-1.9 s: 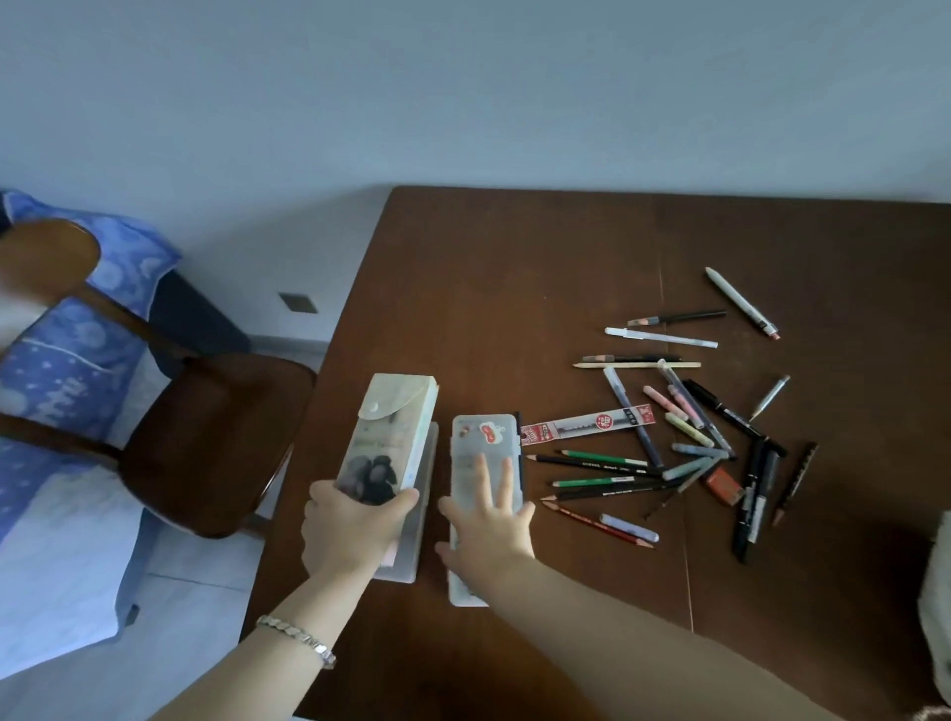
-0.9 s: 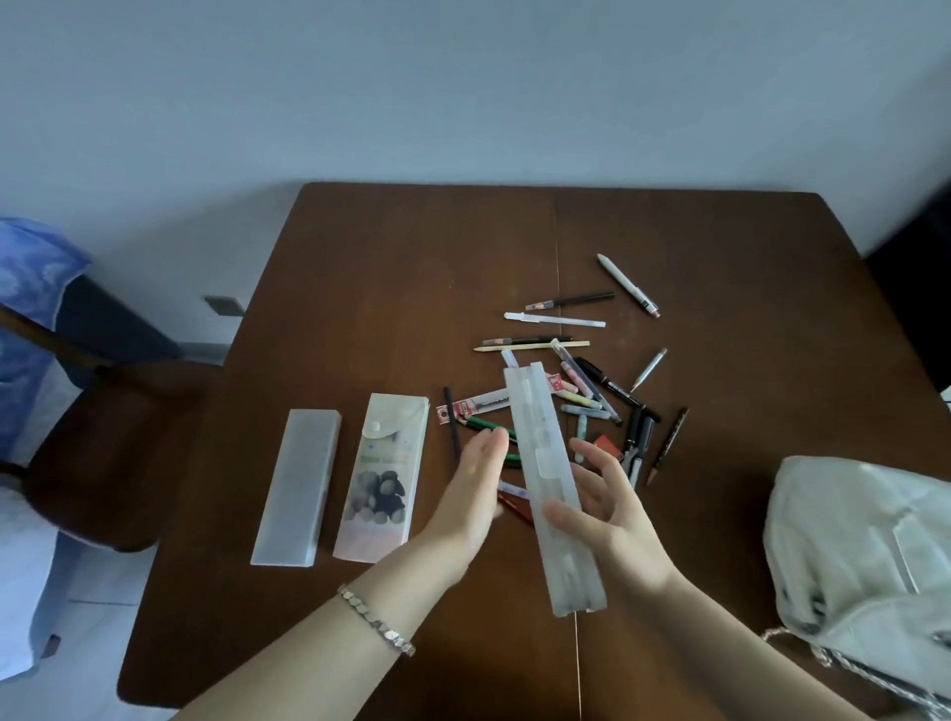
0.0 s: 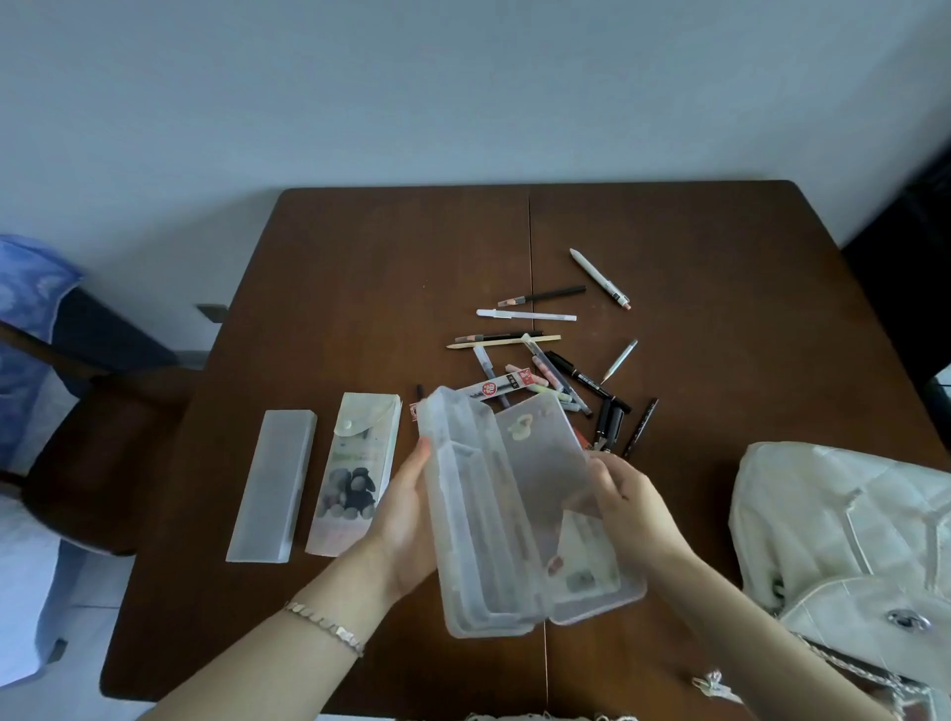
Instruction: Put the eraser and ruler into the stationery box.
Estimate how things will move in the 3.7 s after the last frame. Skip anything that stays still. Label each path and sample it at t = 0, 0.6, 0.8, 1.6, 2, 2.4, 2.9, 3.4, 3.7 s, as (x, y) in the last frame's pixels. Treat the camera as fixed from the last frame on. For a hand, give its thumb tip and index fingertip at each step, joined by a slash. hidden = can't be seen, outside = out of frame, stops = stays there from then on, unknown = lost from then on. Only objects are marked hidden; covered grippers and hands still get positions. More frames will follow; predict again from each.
clear double-sided stationery box: (513, 513) (464, 490) (473, 479) (505, 454) (504, 456) (493, 473) (471, 475) (479, 463) (481, 475)
red and black eraser: (571, 441) (568, 440) (570, 441) (480, 434) (470, 448) (455, 458) (434, 461) (446, 450) (450, 460)
bunch of yellow, blue and green pencil caps: (556, 397) (556, 397) (556, 397) hidden hidden hidden (545, 407) (568, 427) (568, 384)
left hand: (434, 435)/(480, 445) (397, 426)/(433, 437) (400, 424)/(436, 432) (491, 438)/(478, 422) (416, 428)/(436, 405) (445, 407)/(484, 434) (428, 421)/(437, 443) (439, 411)/(457, 426) (447, 417)/(463, 431)
right hand: (591, 454)/(565, 452) (567, 441)/(571, 413) (562, 439)/(573, 412) (464, 434)/(476, 425) (460, 433)/(468, 437) (464, 495)/(456, 475) (545, 398)/(545, 384) (561, 429)/(576, 433) (556, 390)/(558, 414)

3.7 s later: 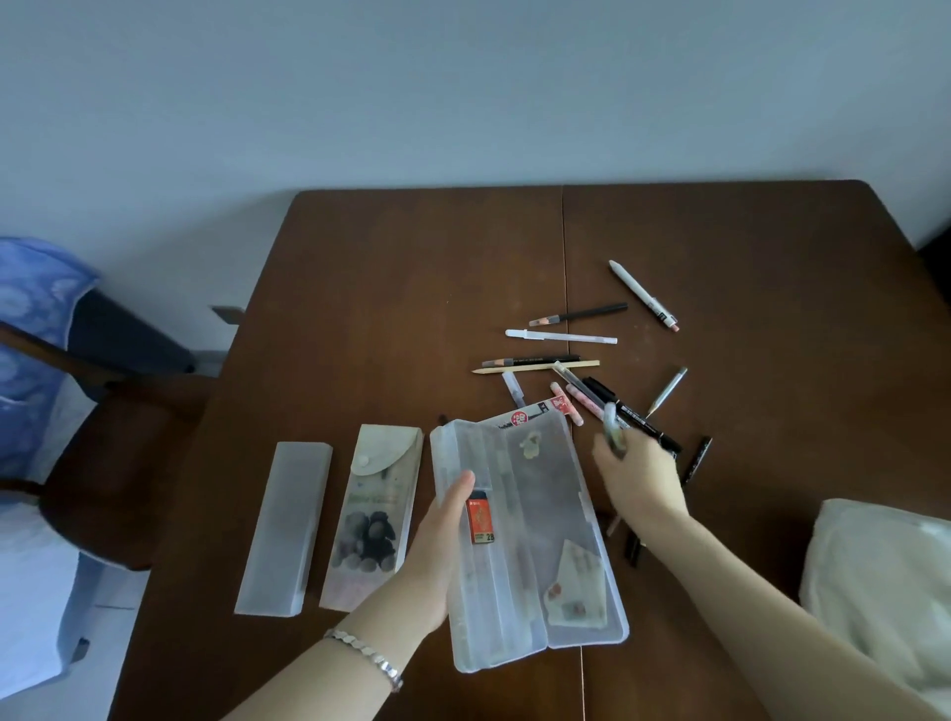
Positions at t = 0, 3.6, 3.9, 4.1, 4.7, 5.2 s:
clear double-sided stationery box: (516, 538) (597, 604) (623, 593) (619, 570) (541, 530) (387, 519)
red and black eraser: (480, 517) (561, 568) (574, 554) (574, 542) (502, 523) (347, 512)
bunch of yellow, blue and green pencil caps: (614, 428) (547, 493) (554, 493) (544, 470) (463, 458) (317, 462)
pair of pink pencil caps: (576, 403) hidden (607, 635) (626, 645) (548, 619) (380, 566)
left hand: (477, 470)/(494, 482) (540, 513)/(571, 536) (546, 515)/(612, 560) (541, 492)/(593, 506) (460, 485)/(512, 479) (319, 468)/(361, 469)
right hand: (600, 435)/(603, 463) (566, 533)/(553, 543) (587, 611)/(566, 548) (633, 609)/(613, 608) (558, 625)/(548, 592) (514, 556)/(518, 526)

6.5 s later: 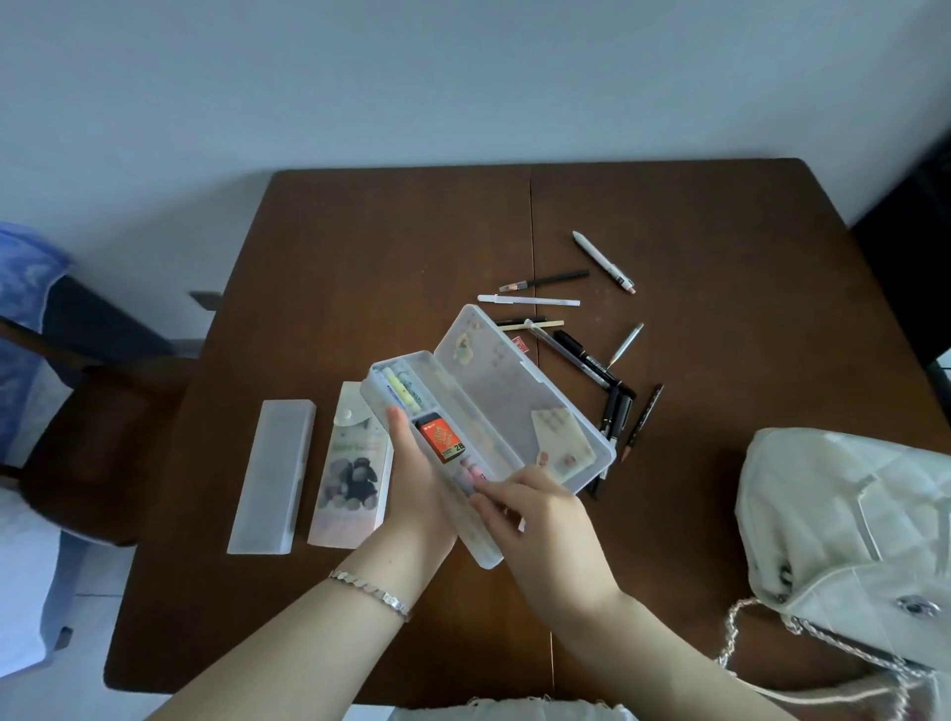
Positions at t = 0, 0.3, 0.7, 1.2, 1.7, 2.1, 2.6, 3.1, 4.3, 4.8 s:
clear double-sided stationery box: (475, 439) (470, 443) (492, 454) (514, 459) (542, 469) (526, 471) (447, 420) (454, 423) (555, 485) (544, 494)
red and black eraser: (440, 437) (433, 440) (449, 440) (473, 444) (498, 456) (487, 455) (405, 409) (412, 411) (502, 471) (494, 478)
bunch of yellow, blue and green pencil caps: (403, 389) (399, 393) (425, 390) (455, 390) (483, 396) (474, 397) (392, 360) (400, 361) (481, 407) (473, 417)
pair of pink pencil caps: (475, 477) (470, 495) (476, 504) (493, 511) (517, 530) (499, 525) (419, 467) (424, 470) (525, 550) (517, 556)
lavender pencil cap: (470, 491) (459, 504) (461, 505) (481, 508) (503, 528) (483, 521) (400, 455) (404, 460) (508, 561) (501, 567)
pair of black markers: (611, 427) (611, 427) (616, 407) (591, 434) (536, 440) (520, 459) (435, 408) (443, 411) (523, 450) (519, 467)
flat red and white refill packet: (519, 346) (519, 346) (519, 346) (519, 346) (519, 346) (519, 346) (538, 288) (549, 252) (542, 458) (538, 496)
left hand: (402, 399)/(451, 399) (401, 402)/(458, 410) (421, 398)/(465, 405) (450, 400)/(485, 415) (472, 414)/(534, 422) (457, 408)/(505, 420) (381, 369)/(431, 394) (385, 368)/(436, 392) (467, 423)/(534, 439) (482, 444)/(471, 474)
right hand: (471, 495)/(460, 478) (491, 471)/(482, 455) (602, 433)/(618, 415) (560, 409)/(559, 363) (522, 449)/(526, 392) (519, 437)/(501, 421) (503, 372)/(479, 349) (572, 328)/(565, 332) (533, 540)/(537, 460) (545, 478)/(545, 410)

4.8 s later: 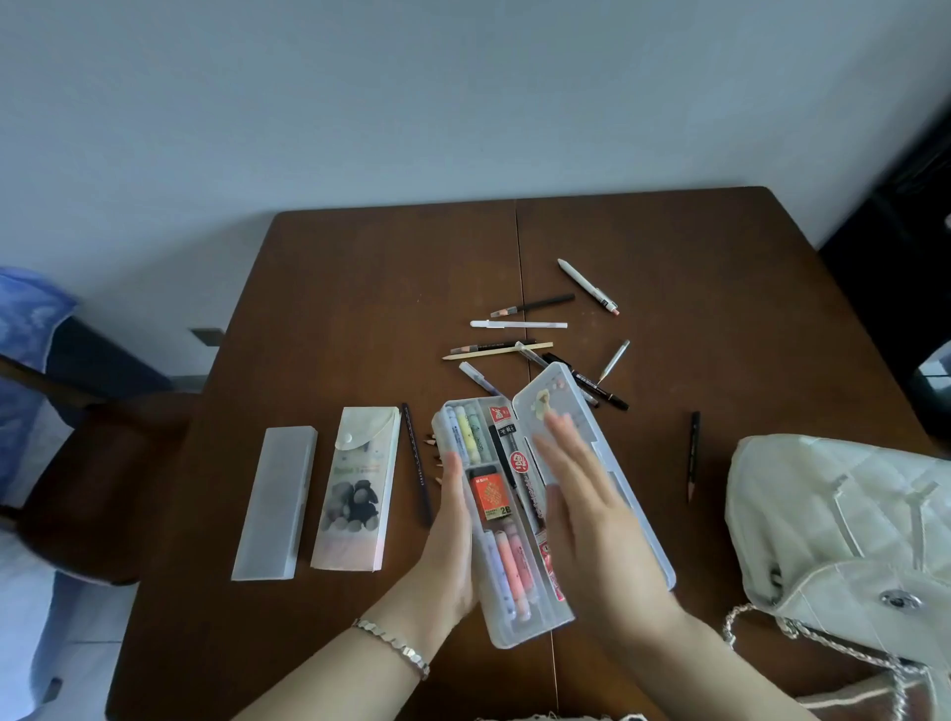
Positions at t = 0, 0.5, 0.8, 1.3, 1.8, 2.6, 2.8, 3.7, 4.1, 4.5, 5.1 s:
clear double-sided stationery box: (538, 505) (529, 513) (521, 508) (512, 517) (519, 536) (519, 512) (503, 502) (505, 448) (502, 440) (479, 421) (488, 411)
pair of black markers: (513, 479) hidden hidden hidden hidden (453, 500) (446, 489) hidden hidden hidden hidden
black marker and clear gel pen: (572, 378) (572, 378) (572, 378) (572, 378) (572, 378) (572, 378) (572, 378) (513, 437) (502, 443) (486, 442) (497, 435)
slim white gel pen: (519, 324) (519, 324) (519, 324) (519, 324) (519, 324) (519, 324) (519, 324) (519, 324) (519, 324) (515, 323) (590, 291)
left hand: (477, 458)/(468, 490) (489, 443)/(548, 480) (497, 446)/(550, 474) (477, 449)/(516, 468) (490, 447)/(487, 456) (436, 438)/(466, 471) (426, 431)/(480, 459) (451, 390)/(491, 402) (445, 384)/(489, 400) (432, 352)/(433, 382) (439, 348)/(443, 378)
right hand: (535, 485)/(533, 421) (510, 543)/(537, 460) (489, 575)/(536, 449) (558, 539)/(501, 517) (490, 519)/(505, 468) (598, 441)/(562, 446) (589, 418)/(574, 433) (496, 404)/(489, 404) (476, 476)/(486, 443) (532, 308)/(522, 305) (594, 291)/(589, 283)

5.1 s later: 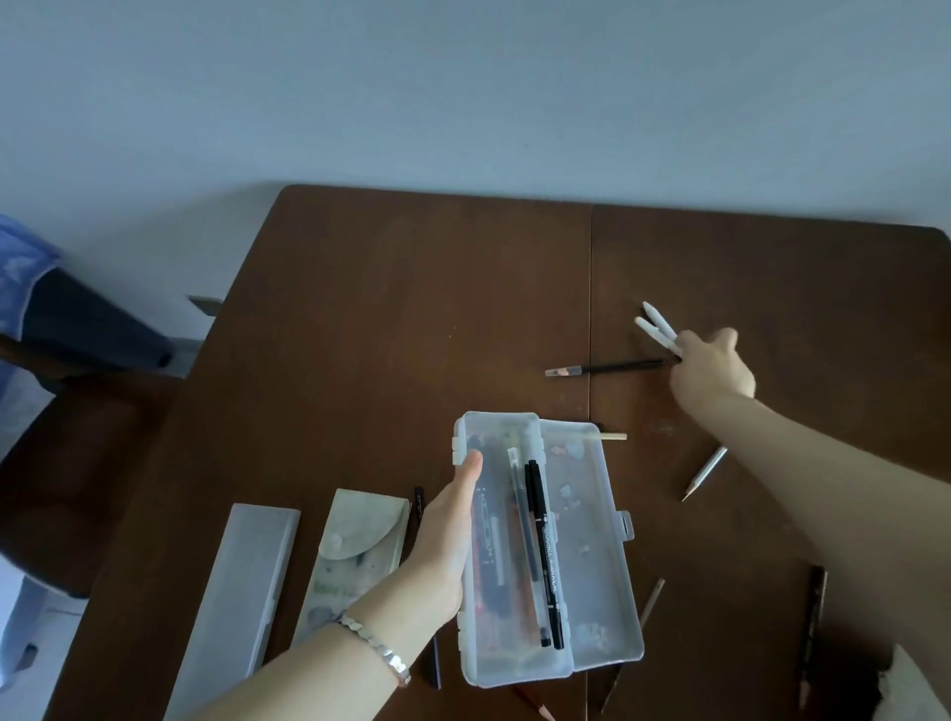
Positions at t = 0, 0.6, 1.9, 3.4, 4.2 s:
clear double-sided stationery box: (535, 547) (565, 603) outside (515, 605) outside
black marker and clear gel pen: (536, 551) (565, 606) outside (529, 576) outside
slim white gel pen: (681, 352) (750, 473) outside (498, 571) outside
thick white retractable pen: (675, 339) (706, 473) outside (509, 568) outside
dark blue pen with frosted cap: (530, 480) (530, 480) (530, 480) (475, 621) outside
left hand: (477, 448)/(475, 470) (508, 488)/(490, 497) (523, 651)/(572, 663) (461, 516)/(523, 560) (585, 701)/(588, 709)
right hand: (694, 364)/(685, 347) (734, 458)/(683, 462) outside (481, 646)/(485, 605) outside

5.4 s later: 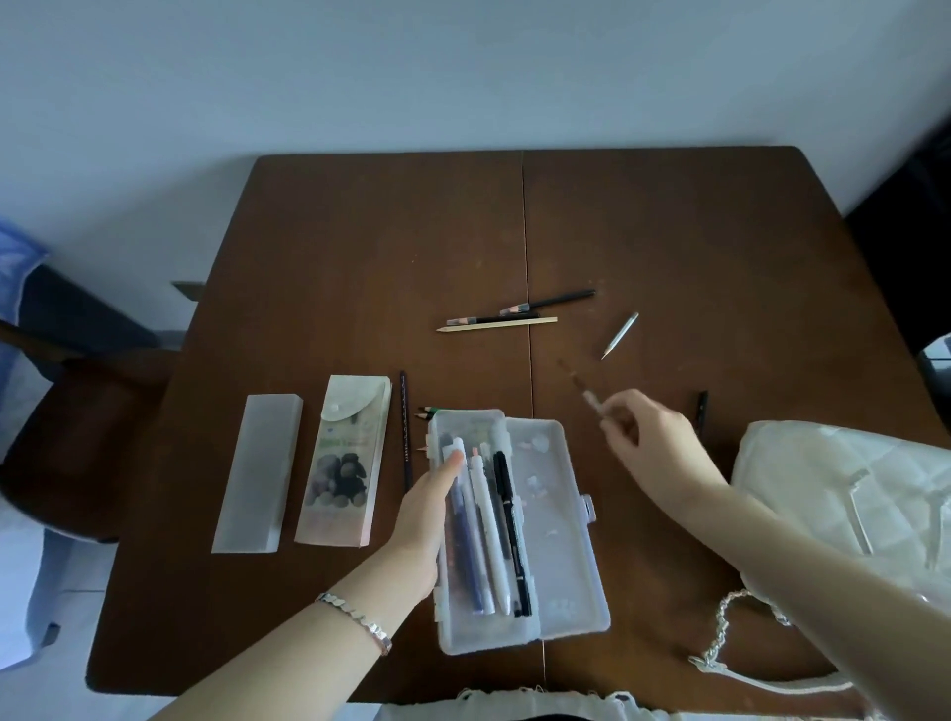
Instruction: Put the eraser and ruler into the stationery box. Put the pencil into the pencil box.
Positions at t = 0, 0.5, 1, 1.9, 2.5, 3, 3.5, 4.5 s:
clear double-sided stationery box: (508, 529) (511, 488) (513, 491) (542, 512) (532, 527) (472, 500) (294, 463) (311, 452)
slim frosted pencil box: (259, 471) (259, 471) (259, 471) (259, 471) (259, 471) (259, 471) (259, 471) (230, 417)
black marker and clear gel pen: (508, 531) (518, 464) (515, 469) (533, 513) hidden hidden hidden hidden
slim white gel pen: (474, 523) (481, 479) (481, 476) (495, 507) hidden hidden hidden hidden
thick white retractable pen: (490, 529) (498, 471) (497, 473) (513, 514) hidden hidden hidden hidden
dark blue pen with frosted cap: (467, 531) (475, 486) (472, 488) (488, 522) hidden hidden hidden hidden
thin brown paintbrush: (590, 397) (507, 504) hidden hidden hidden hidden hidden hidden
left hand: (464, 447)/(473, 472) (456, 413)/(490, 440) (462, 416)/(472, 443) (461, 430)/(511, 458) (523, 474)/(527, 460) (513, 470)/(446, 448) (340, 435)/(273, 421) (251, 419)/(202, 422)
right hand: (606, 416)/(600, 410) (506, 510)/(490, 503) (493, 531)/(479, 535) (648, 441)/(570, 483) (524, 503)/(514, 518) (465, 518)/(482, 479) (450, 508)/(438, 501) (347, 464)/(371, 430)

